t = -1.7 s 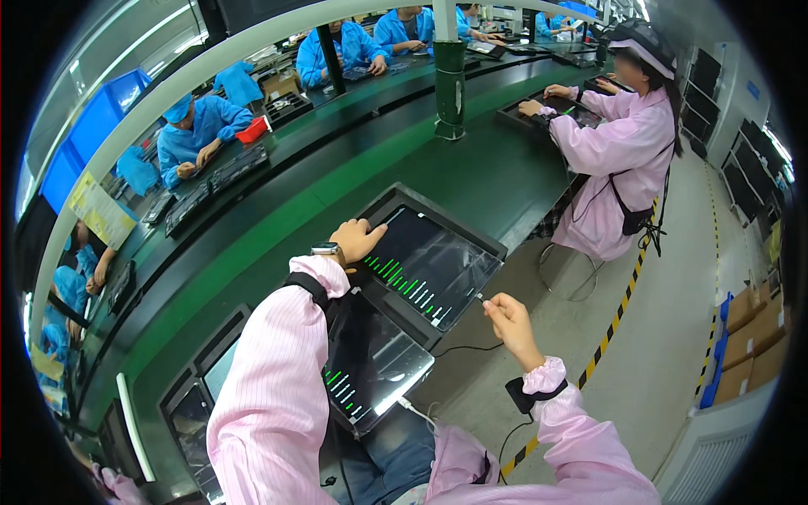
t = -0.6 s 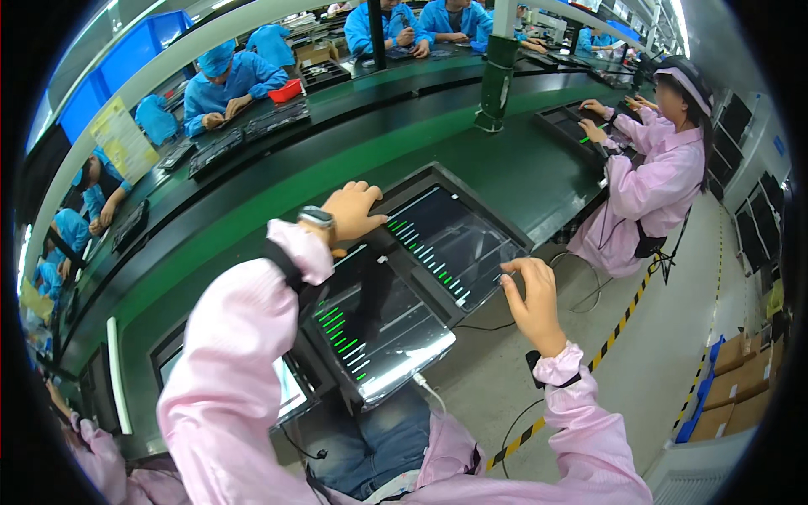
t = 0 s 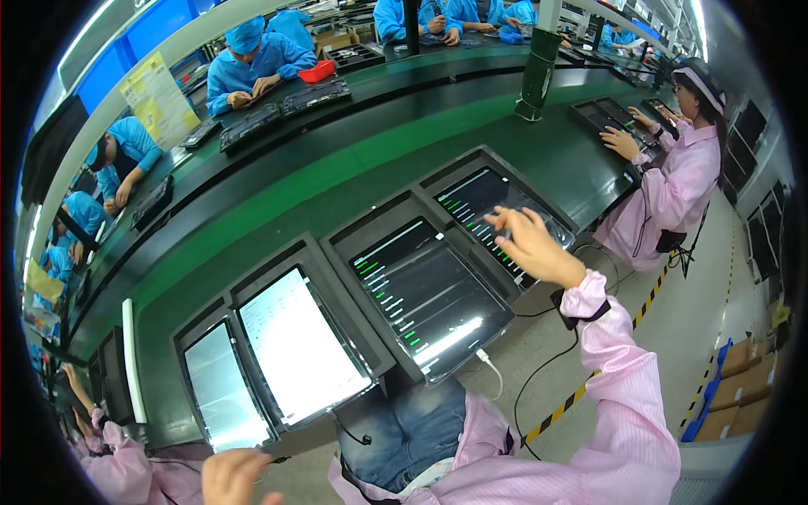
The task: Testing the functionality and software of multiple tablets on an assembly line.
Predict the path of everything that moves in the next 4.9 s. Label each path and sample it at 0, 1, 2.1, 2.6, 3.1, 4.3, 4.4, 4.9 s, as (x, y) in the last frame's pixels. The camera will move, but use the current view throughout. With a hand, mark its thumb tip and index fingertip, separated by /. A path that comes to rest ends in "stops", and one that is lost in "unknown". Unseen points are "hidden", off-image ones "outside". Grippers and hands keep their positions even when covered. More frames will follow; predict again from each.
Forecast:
left hand: (276, 495)/(265, 462) (228, 471)/(222, 462) (255, 455)/(232, 435) (243, 405)/(233, 385) (231, 411)/(214, 389) (202, 433)/(190, 420) stops
right hand: (500, 243)/(498, 224) (420, 313)/(403, 294) (347, 388)/(326, 366) (338, 355)/(335, 333) (329, 360)/(319, 331) (363, 361)/(367, 335) stops

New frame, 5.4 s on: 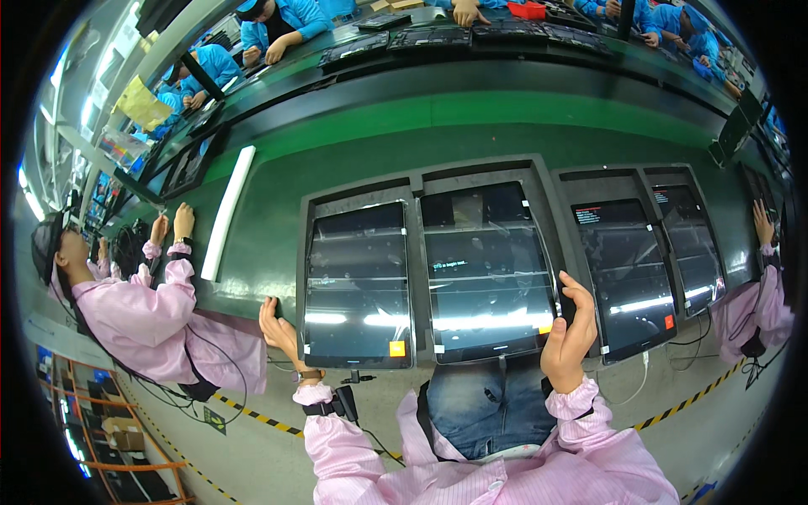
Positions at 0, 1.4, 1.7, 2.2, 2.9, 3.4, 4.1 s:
black foam tray with two tablets: (422, 265) (422, 265) (422, 265) (422, 265) (423, 269) (390, 257) (312, 263)
short black earphone lead: (502, 372) (506, 368) (501, 375) (481, 304) (567, 374) (591, 411) hidden
black USB adapter dongle: (357, 377) (359, 375) (359, 378) (300, 354) (273, 299) (256, 272) hidden
left hand: (280, 318)/(274, 299) (363, 375)/(347, 379) (366, 376)/(353, 380) (301, 355)/(307, 343) (295, 303)/(283, 303) (277, 279)/(267, 276) (206, 343)/(207, 346)
right hand: (559, 313)/(568, 289) (516, 355)/(502, 378) (500, 376)/(490, 393) (483, 309)/(480, 293) (568, 370)/(559, 378) (576, 414)/(564, 421) (546, 439)/(535, 435)

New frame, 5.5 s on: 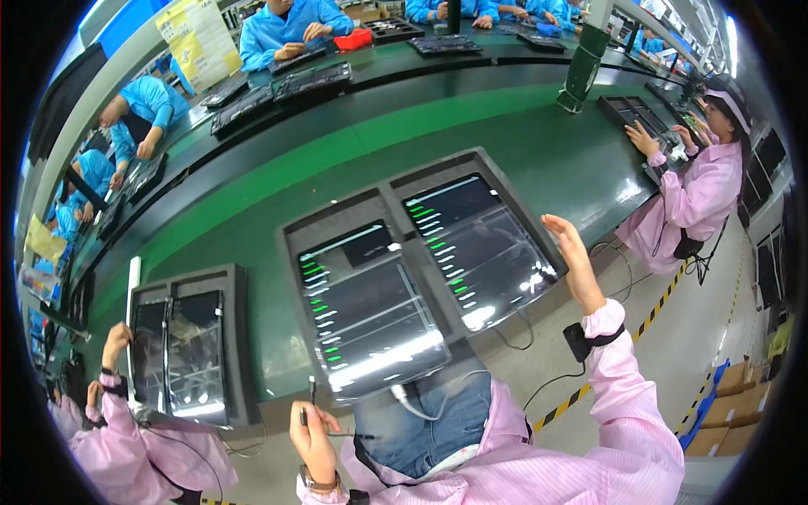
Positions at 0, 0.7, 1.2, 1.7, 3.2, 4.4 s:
black foam tray with two tablets: (410, 265) (399, 280) stops
black charging cable: (526, 328) (512, 317) hidden hidden hidden hidden
white charging cable: (403, 396) (403, 396) (409, 394) (406, 413) (487, 342) (417, 430)
short black earphone lead: hidden hidden (435, 385) (422, 416) (508, 346) (430, 432)
black USB adapter dongle: (309, 398) (292, 409) (310, 420) (348, 427) (400, 189) (380, 440)
left hand: (306, 407)/(317, 418) (290, 415)/(302, 423) (307, 427)/(318, 433) (349, 435)/(354, 438) (406, 187)/(390, 193) (375, 445)/(374, 444)
right hand: (560, 234)/(549, 218) (502, 319)/(516, 329) (398, 391)/(377, 403) (378, 422)/(366, 430) (493, 328)/(487, 345) (390, 451)/(396, 456)

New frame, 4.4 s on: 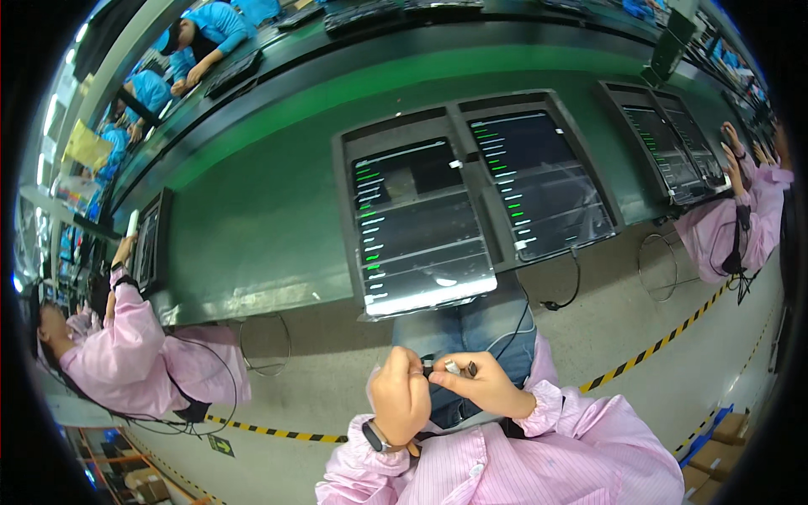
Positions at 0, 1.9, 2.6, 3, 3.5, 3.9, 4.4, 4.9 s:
black foam tray with two tablets: (477, 199) (477, 199) (467, 196) (416, 203) (354, 222) (358, 222) (364, 203) (364, 203)
black foam tray with two tablets: (663, 141) (663, 141) (663, 141) (663, 141) (651, 135) (642, 138) (595, 159) (595, 159)
white charging cable: (454, 369) (587, 314) (576, 390) (698, 282) (633, 164) (604, 153) (582, 263) (621, 280)
short black earphone lead: (471, 370) (441, 318) stops
black USB adapter dongle: (425, 365) (303, 350) (303, 350) (303, 350) (303, 350) (303, 350) (303, 350) hidden
left hand: (419, 370)/(419, 368) (368, 291)/(336, 243) (344, 219)/(330, 216) (293, 230)/(285, 216) (251, 253)/(243, 246) (251, 252)/(245, 250) (208, 227)/(205, 231) (591, 153)/(573, 137)
right hand: (434, 379)/(437, 386) (565, 275)/(560, 270) (551, 391)/(540, 400) (680, 262)/(668, 270) (616, 174)/(624, 158) (601, 152)/(604, 146) (551, 253)/(538, 261) (609, 259)/(598, 282)

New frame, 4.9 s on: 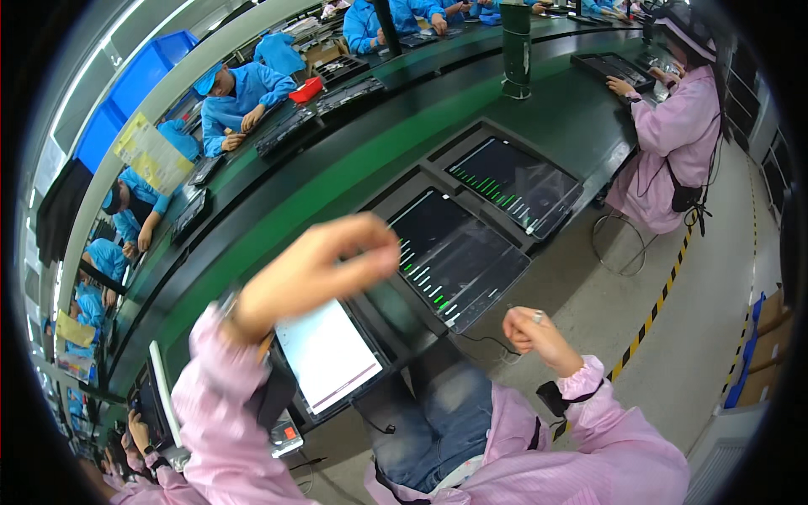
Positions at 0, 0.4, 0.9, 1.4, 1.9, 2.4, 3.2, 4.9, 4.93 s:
black foam tray with two tablets: (473, 217) (469, 219) (461, 231) (472, 230) (469, 236) stops
black charging cable: (502, 316) (495, 306) (486, 324) (503, 340) stops
white charging cable: (538, 317) (524, 319) (515, 321) (632, 236) (565, 253) (569, 248) (536, 249) (564, 267) (564, 267)
left hand: (386, 276)/(385, 254) (410, 200)/(388, 208) (409, 204)/(392, 214) (446, 167)/(428, 175) (470, 167)/(457, 173) (482, 169)/(455, 170) outside/(302, 461) (217, 410)/(219, 398) (216, 412)/(218, 400)
right hand: (513, 308)/(512, 332) (504, 305)/(504, 329) (489, 320)/(503, 341) (632, 232)/(618, 249) (572, 253)/(566, 267) (574, 241)/(574, 259) (522, 252)/(520, 237) (446, 286)/(423, 265) (445, 295)/(419, 272)

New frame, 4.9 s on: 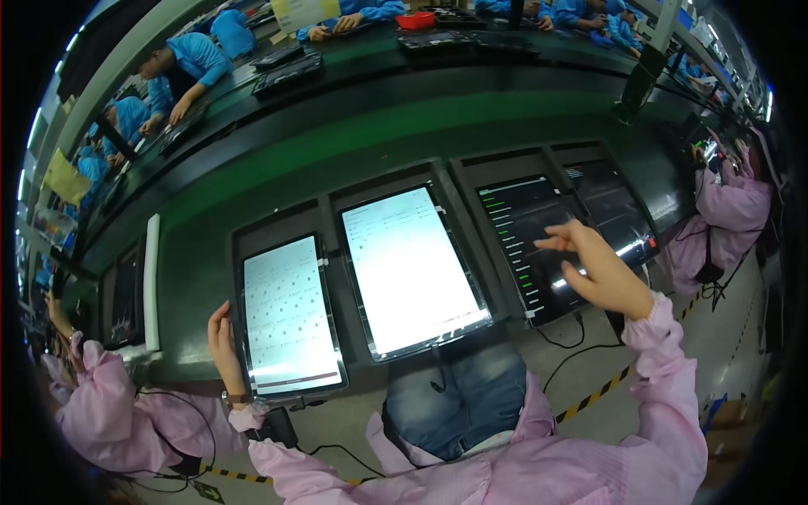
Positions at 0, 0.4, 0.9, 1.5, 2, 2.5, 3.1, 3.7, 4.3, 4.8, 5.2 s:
left hand: (221, 319)/(226, 304) (263, 359)/(232, 324) (270, 370)/(235, 332) (277, 374)/(236, 332) (259, 365)/(234, 331) (304, 345)/(299, 315) (225, 324)/(209, 309) unknown
right hand: (570, 268)/(557, 237) (464, 359)/(459, 333) (448, 346)/(437, 327) (462, 307)/(457, 280) (437, 287)/(441, 255) (484, 309)/(485, 294) (485, 318)/(487, 294) (468, 318)/(480, 291) (471, 308)/(483, 284) (476, 316)/(483, 297) (456, 371)/(454, 369)

